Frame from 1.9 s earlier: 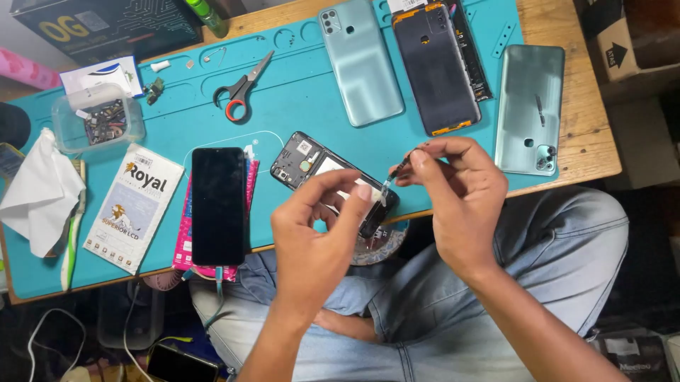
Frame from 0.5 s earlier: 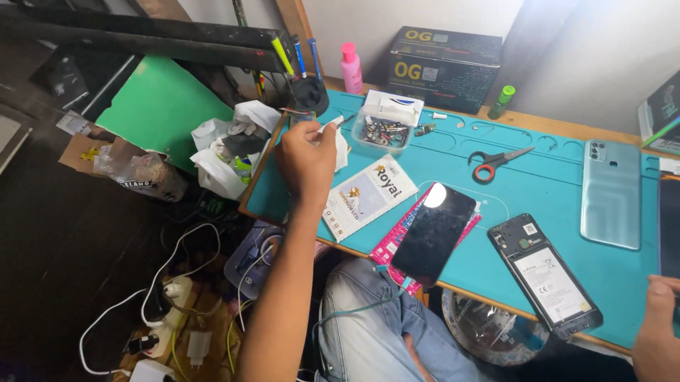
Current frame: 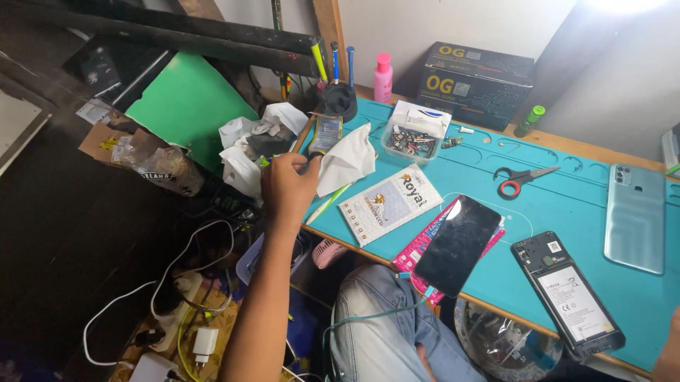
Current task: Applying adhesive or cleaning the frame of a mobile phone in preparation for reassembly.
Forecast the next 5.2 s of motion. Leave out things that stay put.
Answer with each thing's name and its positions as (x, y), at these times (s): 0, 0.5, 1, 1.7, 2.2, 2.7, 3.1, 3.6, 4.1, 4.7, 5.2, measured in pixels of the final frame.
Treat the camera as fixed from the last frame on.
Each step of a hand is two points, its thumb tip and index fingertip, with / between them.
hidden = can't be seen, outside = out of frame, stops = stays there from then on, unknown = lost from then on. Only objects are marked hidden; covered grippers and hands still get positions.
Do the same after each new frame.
yellow glue tube: (324, 136) (319, 115) (643, 363) (648, 356) (580, 310) (557, 344) (541, 335) (479, 297) (492, 312) (568, 302) (586, 291)
small white glue cap: hidden (291, 156) (575, 359) hidden hidden (364, 188) stops
black phone with exposed battery: (566, 295) (566, 295) (566, 295) (566, 295) (566, 295) (566, 295) (566, 295) (562, 296) (586, 325) (626, 338) (623, 327)
left hand: (316, 164)/(308, 164) (297, 164)/(296, 170) outside/(575, 380) (473, 257)/(457, 288) (578, 360)/(587, 326) outside/(584, 370) (551, 365)/(531, 311) (486, 317)/(479, 277) (494, 323)/(497, 305) (603, 323)/(593, 304) (628, 306)/(620, 291)

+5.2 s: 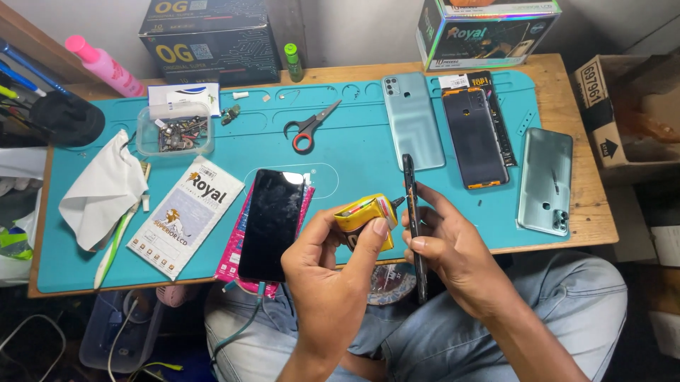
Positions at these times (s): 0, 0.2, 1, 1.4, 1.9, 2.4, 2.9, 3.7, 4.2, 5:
right hand: (412, 239)/(407, 185) (412, 239)/(416, 180) (411, 242)/(421, 178) (408, 243)/(423, 177) (408, 245)/(425, 176) (407, 244)/(425, 175) (406, 245)/(424, 176) (406, 244)/(422, 175) (403, 234)/(419, 168) (405, 232)/(418, 168)

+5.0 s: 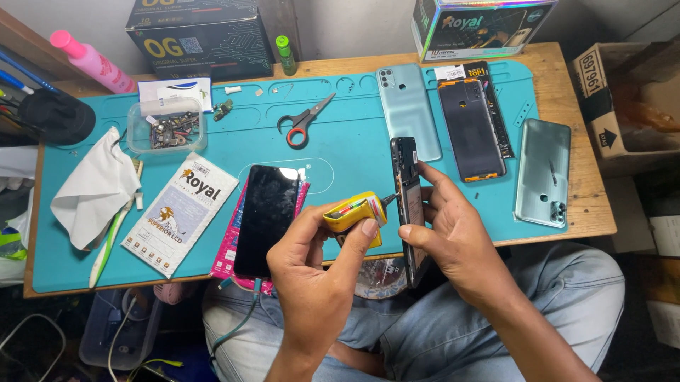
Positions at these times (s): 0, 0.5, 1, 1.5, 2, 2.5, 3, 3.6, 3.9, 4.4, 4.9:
yellow glue tube: (355, 213) (355, 214) (356, 214) (355, 215) (355, 216) (201, 192) (131, 224) (229, 237) (274, 229) (339, 219) (365, 210)
small white glue cap: (139, 201) (139, 201) (139, 201) (139, 201) (139, 201) (139, 201) (139, 201) (139, 201) (139, 201) (178, 205) (235, 211)
black phone with exposed battery: (409, 210) (409, 211) (409, 210) (409, 211) (408, 212) (409, 208) (361, 188) (354, 191) stops
left hand: (371, 222)/(363, 210) (371, 221)/(362, 208) (372, 222)/(363, 207) (370, 223)/(363, 207) (370, 223)/(364, 208) (188, 219)/(189, 184) (106, 256)/(119, 224) (220, 276)/(207, 242) (254, 271)/(238, 239) (134, 203)/(131, 205) (223, 213)/(226, 207)
right hand: (400, 226)/(413, 161) (400, 228)/(412, 161) (399, 228)/(413, 160) (399, 228)/(413, 161) (399, 229)/(413, 161) (395, 227)/(414, 160) (353, 219)/(373, 154) (344, 211)/(362, 164) (285, 231)/(273, 198) (320, 212)/(316, 193) (339, 212)/(342, 182)

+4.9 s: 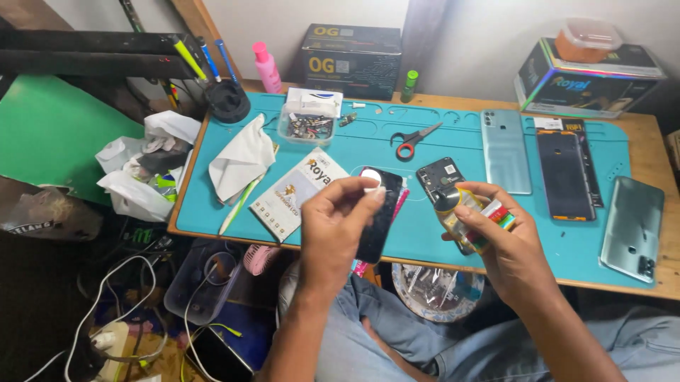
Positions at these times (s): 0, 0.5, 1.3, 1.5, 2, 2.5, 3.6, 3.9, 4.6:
yellow glue tube: (473, 218) (509, 232) (521, 238) (526, 240) (517, 237) (412, 201) (214, 145) stops
small white glue cap: (378, 191) (459, 207) (472, 214) (483, 225) (457, 227) (364, 213) (206, 179) stops
black phone with exposed battery: (452, 202) (452, 202) (452, 202) (452, 202) (452, 202) (452, 202) (456, 205) (455, 205) (585, 215)
left hand: (375, 189)/(375, 185) (456, 199)/(453, 216) (470, 205)/(466, 217) (483, 216)/(462, 236) (467, 240)/(460, 223) (350, 210)/(351, 224) (201, 181)/(194, 177) (368, 218)/(372, 214) (487, 230)/(486, 210)
right hand: (459, 210)/(459, 189) (495, 234)/(487, 206) (499, 240)/(497, 210) (491, 247)/(501, 218) (482, 246)/(489, 218) (475, 189)/(423, 188) (449, 228)/(470, 186) (445, 229)/(476, 184) (583, 226)/(564, 185)

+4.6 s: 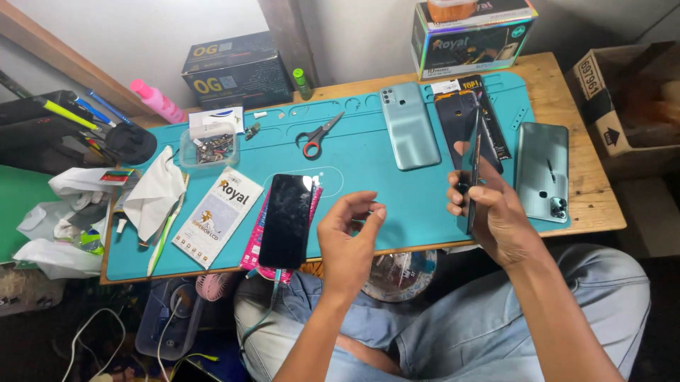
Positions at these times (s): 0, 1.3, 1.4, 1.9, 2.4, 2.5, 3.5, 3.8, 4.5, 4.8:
black phone with exposed battery: (472, 176) (479, 172) (479, 171) (473, 173) (439, 174) (436, 174) (439, 164) (442, 165) (445, 161) (449, 158)
left hand: (383, 214)/(378, 195) (401, 213)/(427, 188) (402, 213)/(428, 188) (394, 199)/(398, 177) (386, 192)/(382, 169) (388, 191)/(383, 168) (395, 190)/(391, 167) (401, 191)/(394, 166) (407, 195)/(400, 166) (412, 195)/(405, 167)
right hand: (467, 189)/(457, 149) (472, 198)/(468, 141) (472, 198)/(468, 141) (465, 196)/(466, 144) (424, 197)/(449, 142) (423, 197)/(447, 142) (417, 197)/(456, 131) (421, 196)/(461, 130) (420, 193)/(467, 127) (423, 191)/(472, 126)

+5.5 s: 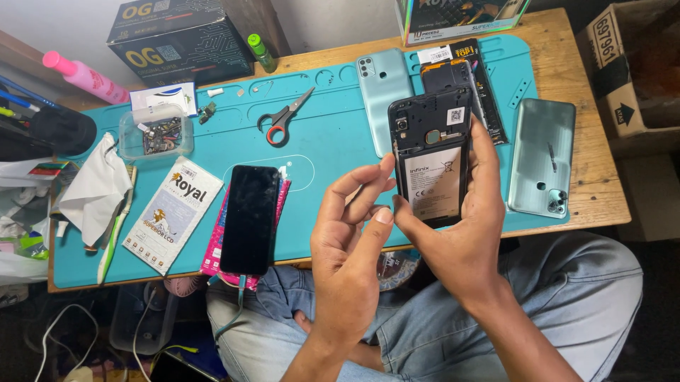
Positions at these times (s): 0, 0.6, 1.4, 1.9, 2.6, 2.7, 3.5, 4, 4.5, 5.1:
black phone with exposed battery: (431, 158) (424, 182) (428, 210) (428, 208) (432, 209) (432, 209) (430, 193) (439, 185) (449, 182) (457, 182)
left hand: (386, 211)/(379, 174) (391, 202)/(387, 172) (411, 216)/(409, 193) (411, 215)/(407, 193) (413, 217)/(412, 193) (413, 216)/(412, 192) (397, 206)/(399, 196) (407, 202)/(401, 192) (412, 200)/(409, 190) (415, 204)/(413, 193)
right hand: (399, 196)/(474, 122) (429, 187)/(437, 139) (429, 195)/(423, 164) (428, 195)/(425, 161) (432, 197)/(431, 161) (433, 198)/(431, 161) (421, 195)/(451, 149) (425, 196)/(474, 156) (434, 196)/(489, 158) (439, 197)/(497, 161)

